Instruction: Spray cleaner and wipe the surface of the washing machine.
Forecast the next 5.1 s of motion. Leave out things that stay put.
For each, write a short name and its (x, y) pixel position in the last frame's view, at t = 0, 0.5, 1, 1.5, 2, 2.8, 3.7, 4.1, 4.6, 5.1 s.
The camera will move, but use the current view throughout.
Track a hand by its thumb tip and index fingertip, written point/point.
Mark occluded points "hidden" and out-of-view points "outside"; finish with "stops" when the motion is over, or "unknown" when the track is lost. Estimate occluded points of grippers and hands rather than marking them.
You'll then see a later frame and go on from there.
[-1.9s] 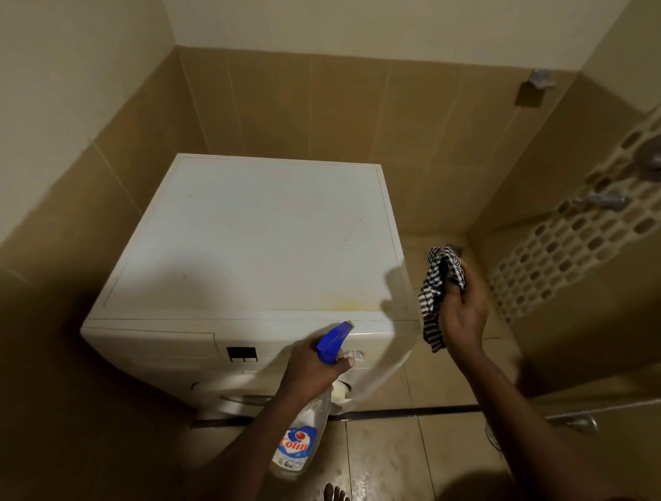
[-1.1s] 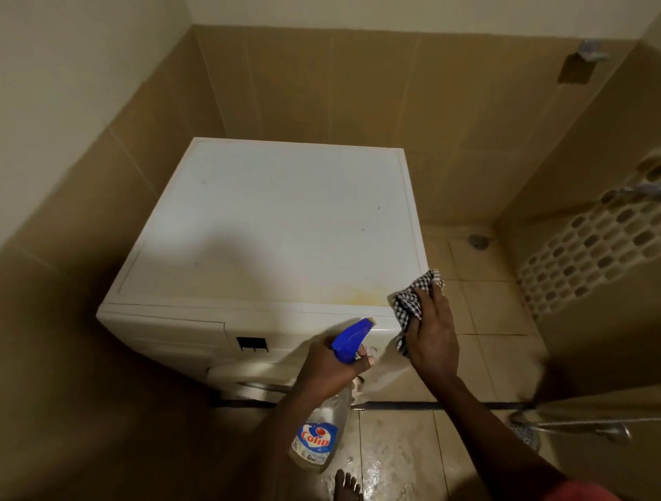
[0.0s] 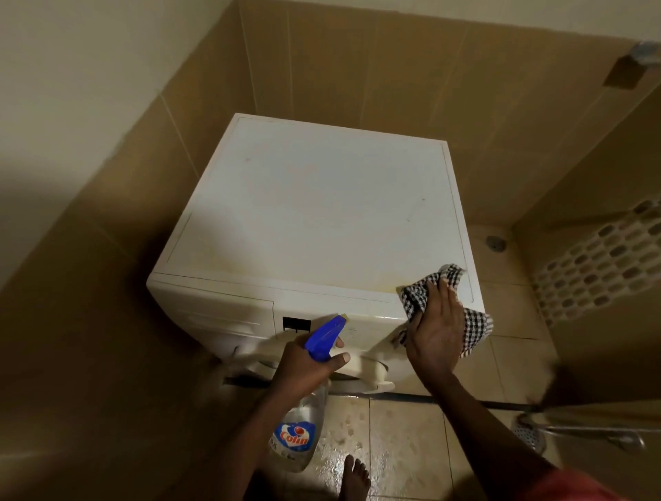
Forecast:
Colin spray bottle with blue nozzle: (305, 407) (309, 402) (308, 401) (300, 398) (262, 396) (244, 395) (212, 394) (196, 388) (172, 379) (150, 385)
black and white checkered cloth: (442, 308) (440, 304) (405, 316) (391, 303) (368, 300) (327, 294) (287, 295) (278, 294) (251, 282) (216, 284)
left hand: (347, 356)/(340, 345) (353, 353)/(343, 350) (352, 356)/(341, 352) (342, 348)/(331, 344) (302, 344)/(290, 340) (281, 339)/(263, 333) (249, 340)/(238, 333) (228, 325)/(213, 324) (200, 319)/(181, 320) (174, 323)/(149, 319)
right hand: (423, 314)/(434, 287) (452, 301)/(448, 281) (392, 332)/(387, 297) (374, 298)/(377, 276) (343, 298)/(348, 270) (298, 294)/(299, 266) (259, 306)/(258, 272) (251, 300)/(254, 269) (220, 288)/(223, 258) (184, 297)/(183, 265)

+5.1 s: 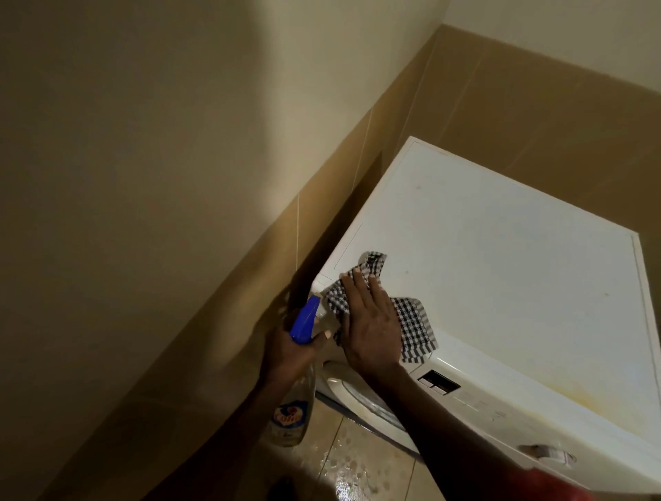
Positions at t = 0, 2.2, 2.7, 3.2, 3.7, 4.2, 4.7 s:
Colin spray bottle with blue nozzle: (296, 386) hidden hidden hidden (341, 409) (304, 404) (296, 386)
black and white checkered cloth: (380, 310) hidden hidden hidden (499, 479) (413, 389) (382, 363)

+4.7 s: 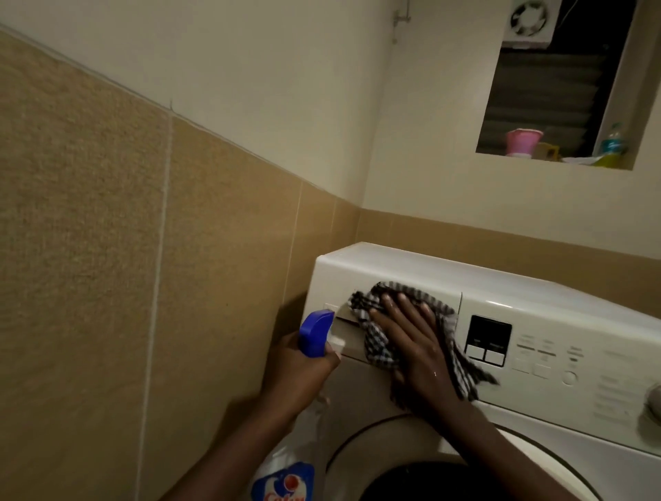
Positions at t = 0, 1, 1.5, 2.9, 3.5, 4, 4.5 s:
Colin spray bottle with blue nozzle: (296, 429) (265, 435) (274, 444) (297, 459) (404, 472) (457, 444) (468, 492)
black and white checkered cloth: (415, 336) (343, 349) (404, 388) (391, 354) (619, 439) outside outside
left hand: (337, 352)/(327, 343) (307, 335)/(297, 338) (316, 358)/(306, 350) (342, 382)/(341, 373) (448, 394)/(441, 386) (513, 361)/(498, 350) (523, 414)/(500, 400)
right hand: (387, 347)/(375, 306) (315, 354)/(305, 328) (380, 415)/(368, 364) (368, 360)/(358, 334) outside unknown

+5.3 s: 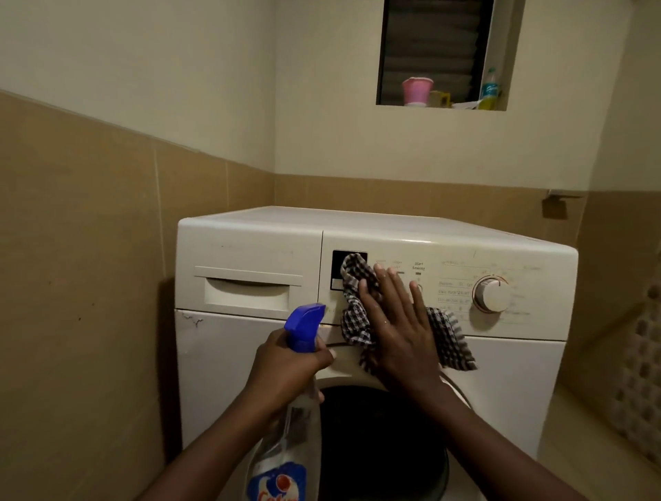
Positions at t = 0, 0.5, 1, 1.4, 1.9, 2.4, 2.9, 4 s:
Colin spray bottle with blue nozzle: (291, 429) (281, 429) (283, 424) (268, 429) (271, 423) (302, 409) (382, 381) (345, 424)
black and white checkered cloth: (398, 315) (398, 283) (354, 298) (393, 266) (385, 253) (419, 305) (561, 337) (435, 333)
left hand: (334, 355)/(320, 341) (323, 355)/(310, 340) (322, 348)/(311, 337) (307, 357)/(295, 341) (312, 347)/(302, 332) (347, 333)/(338, 321) (427, 299)/(413, 288) (391, 354)/(371, 342)
right hand: (375, 335)/(367, 281) (374, 314)/(363, 261) (336, 312)/(323, 286) (380, 273)/(367, 248) (364, 266)/(366, 225) (419, 314)/(419, 286) (583, 300)/(577, 289) (419, 357)/(432, 308)

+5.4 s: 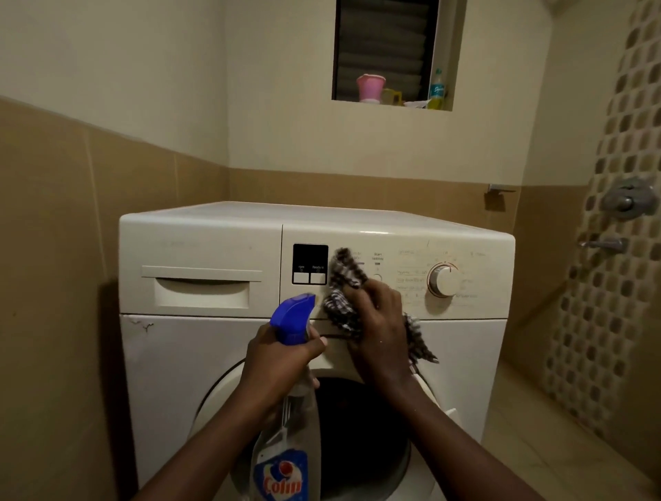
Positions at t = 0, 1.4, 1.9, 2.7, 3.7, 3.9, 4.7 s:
Colin spray bottle with blue nozzle: (287, 415) (446, 396) (387, 403) (366, 404) (366, 403) (365, 403) (407, 392)
black and white checkered cloth: (364, 308) (576, 326) (491, 312) (463, 316) (443, 262) (412, 318) (483, 332)
left hand: (329, 342)/(312, 331) (495, 324)/(474, 316) (428, 332)/(408, 321) (401, 341)/(384, 333) (401, 343)/(381, 338) (398, 339)/(372, 336) (446, 309)/(428, 310)
right hand: (349, 325)/(347, 290) (591, 325)/(590, 307) (459, 320)/(488, 281) (463, 327)/(471, 297) (411, 261)/(408, 238) (387, 330)/(399, 296) (493, 329)/(495, 310)

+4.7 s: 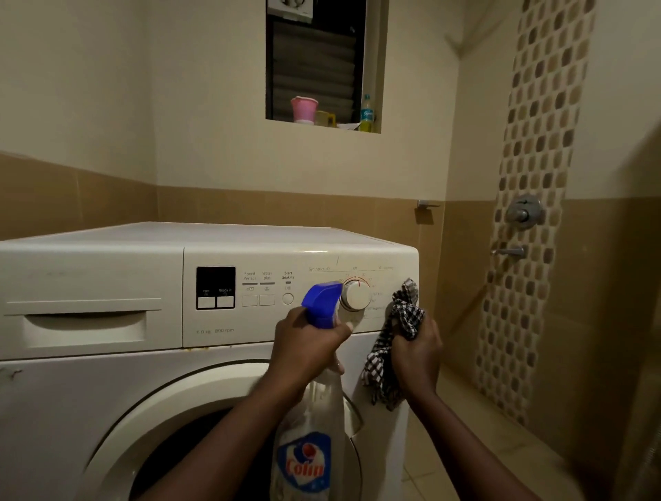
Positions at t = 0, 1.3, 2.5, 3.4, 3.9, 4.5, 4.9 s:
Colin spray bottle with blue nozzle: (312, 411) (299, 420) (297, 425) (299, 428) (298, 433) (364, 398) (317, 446)
black and white checkered cloth: (393, 341) (359, 303) (364, 319) (385, 334) (339, 362) (433, 354) (395, 321)
left hand: (349, 323)/(334, 325) (335, 346)/(321, 345) (332, 347)/(320, 348) (335, 350)/(319, 353) (337, 353)/(322, 346) (400, 319)/(381, 323) (357, 377)/(336, 366)
right hand: (402, 337)/(404, 319) (342, 295)/(352, 264) (361, 306)/(370, 280) (374, 336)/(385, 295) (318, 369)/(325, 327) (436, 342)/(441, 301) (386, 327)/(402, 278)

